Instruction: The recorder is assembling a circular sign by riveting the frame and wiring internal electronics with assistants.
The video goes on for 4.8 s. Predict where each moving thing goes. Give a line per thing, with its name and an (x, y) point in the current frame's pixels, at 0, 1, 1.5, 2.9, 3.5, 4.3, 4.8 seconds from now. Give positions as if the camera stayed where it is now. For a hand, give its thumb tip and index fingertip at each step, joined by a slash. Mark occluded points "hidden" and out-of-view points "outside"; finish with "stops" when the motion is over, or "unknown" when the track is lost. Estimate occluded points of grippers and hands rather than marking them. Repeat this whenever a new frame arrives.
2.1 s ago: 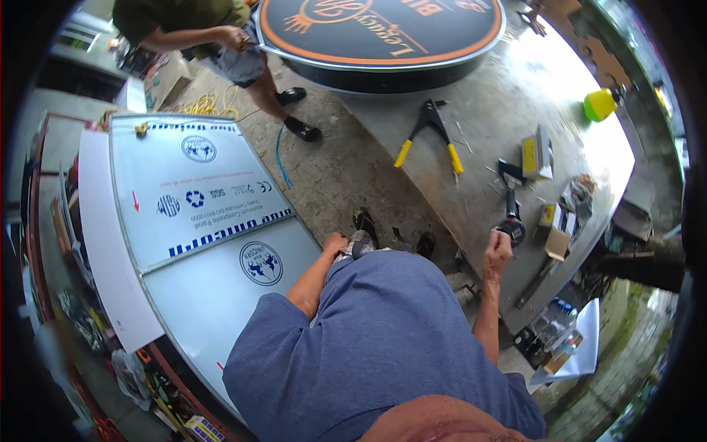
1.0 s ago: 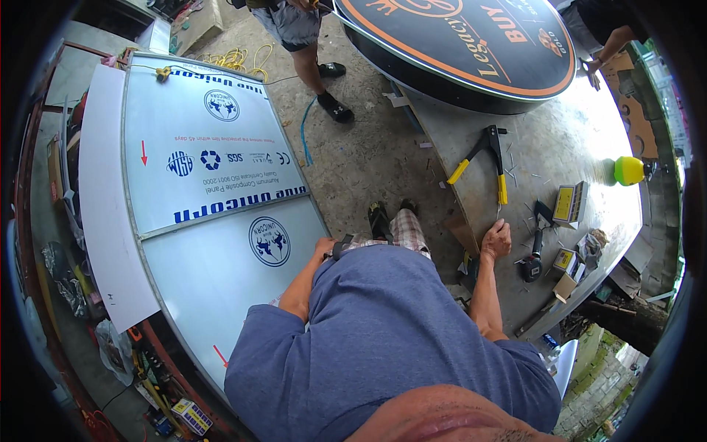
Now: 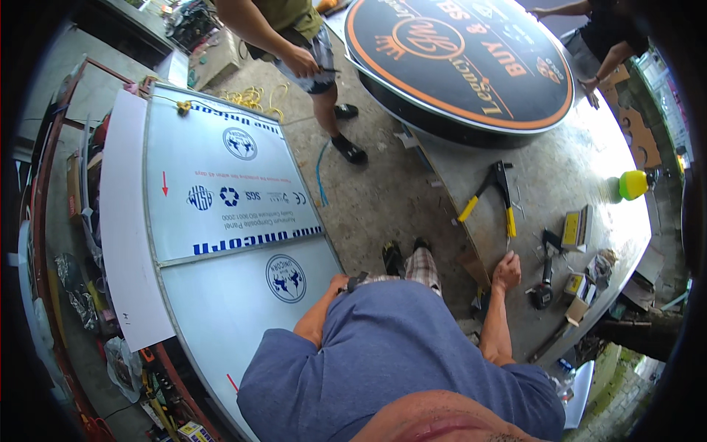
orange and black pliers: hidden hidden hidden (409, 192) (494, 303) (536, 324) (536, 324)
left hand: (354, 278)/(350, 278) (354, 273)/(351, 271) (354, 275)/(351, 274) (395, 207)/(405, 207) (494, 288)/(498, 283) (477, 260)/(487, 254) (511, 256)/(513, 254)
right hand: (512, 251)/(511, 259) (512, 252)/(511, 260) (512, 252)/(510, 260) (512, 252)/(509, 260) (514, 312)/(505, 301) (517, 321)/(509, 315) (510, 285)/(507, 283)

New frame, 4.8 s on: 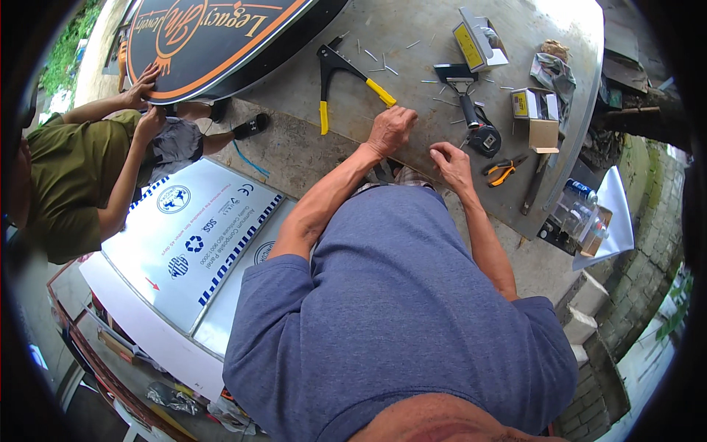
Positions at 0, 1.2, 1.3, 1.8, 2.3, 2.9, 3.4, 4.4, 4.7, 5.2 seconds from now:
left hand: (413, 123)/(412, 119) (291, 181)/(292, 175) (265, 167)/(267, 160) (178, 105)/(175, 102) (176, 101)/(169, 102) (171, 103)/(164, 102) stops
right hand: (434, 151)/(433, 150) (382, 127)/(381, 127) (383, 115)/(382, 114) outside outside outside outside outside stops

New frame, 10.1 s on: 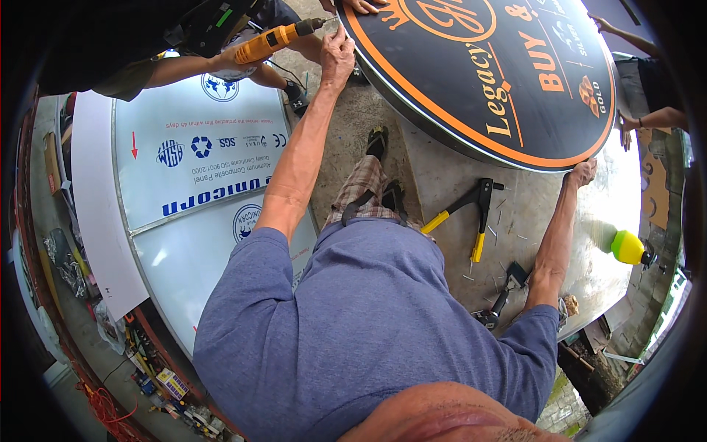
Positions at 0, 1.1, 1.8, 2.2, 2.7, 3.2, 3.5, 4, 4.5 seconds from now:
right hand: (589, 156)/(590, 156) (595, 159)/(592, 155) (594, 158)/(593, 155) (591, 157)/(591, 154) (595, 160)/(590, 155) (596, 160)/(593, 155) (596, 160)/(593, 155) (595, 159)/(591, 155) (577, 172)/(574, 168)

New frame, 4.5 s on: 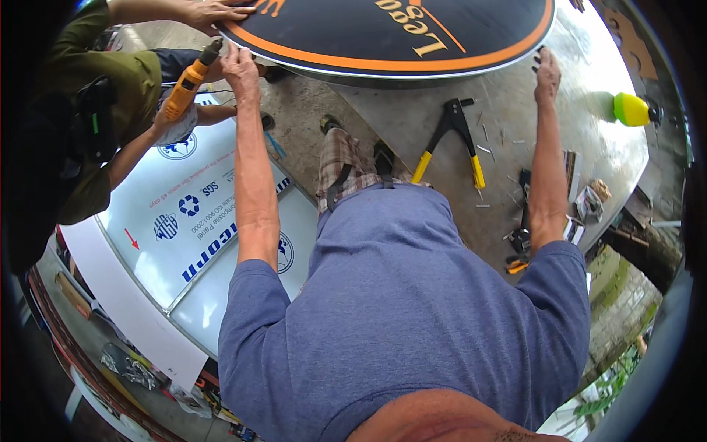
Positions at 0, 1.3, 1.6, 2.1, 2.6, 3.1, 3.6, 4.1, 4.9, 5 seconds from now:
black hand riveter with yellow grips: (452, 133) (444, 161) (353, 150) (254, 106) (248, 80) (257, 75) (248, 76) (241, 78) (249, 72) (245, 72)
left hand: (246, 48)/(235, 38) (260, 40)/(245, 31) (250, 62)/(256, 54) (217, 80)/(227, 71) (220, 50)/(228, 43) (221, 50)/(228, 42) (219, 44)/(228, 37) (222, 41)/(229, 36) (216, 45)/(227, 39) (218, 60)/(241, 51)
right hand: (543, 52)/(538, 49) (429, 169)/(456, 149) (343, 177)/(361, 135) (246, 135)/(235, 98) (285, 118)/(289, 93) (322, 125)/(327, 107) (329, 128)/(331, 114) (311, 111)/(310, 99) (264, 88)/(283, 85) (265, 87)/(283, 83)

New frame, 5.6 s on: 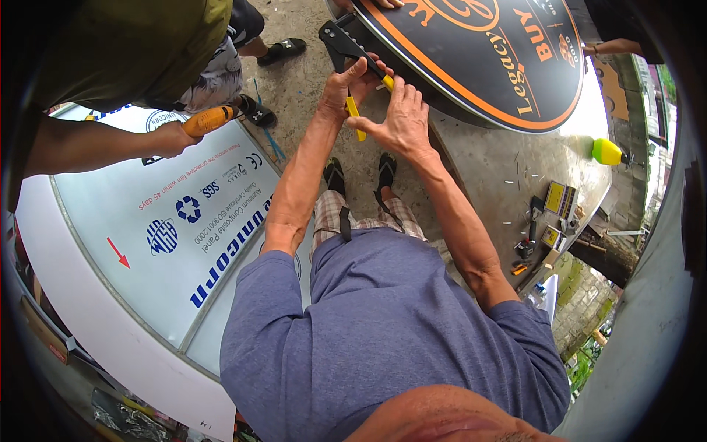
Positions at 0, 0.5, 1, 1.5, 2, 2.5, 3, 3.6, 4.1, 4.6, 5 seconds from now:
black hand riveter with yellow grips: (352, 66) (357, 61) (348, 66) (344, 63) (356, 62) (359, 60) (348, 64) (357, 64) (358, 61) (399, 141) (513, 202)
left hand: (360, 59)/(376, 58) (380, 46)/(377, 54) (351, 81)/(360, 59) (342, 86)/(359, 62) (363, 56)/(375, 54) (380, 44)/(375, 51) (346, 80)/(350, 66) (365, 53)/(376, 52) (378, 44)/(375, 51) (423, 137)/(415, 146) (518, 213)/(511, 191)
right hand: (353, 122)/(398, 77) (387, 110)/(396, 80) (401, 85)/(402, 73) (397, 89)/(400, 78) (357, 127)/(403, 72) (384, 107)/(394, 76) (401, 89)/(401, 74) (356, 139)/(402, 72) (389, 105)/(393, 80) (403, 190)/(417, 170) (488, 222)/(498, 212)

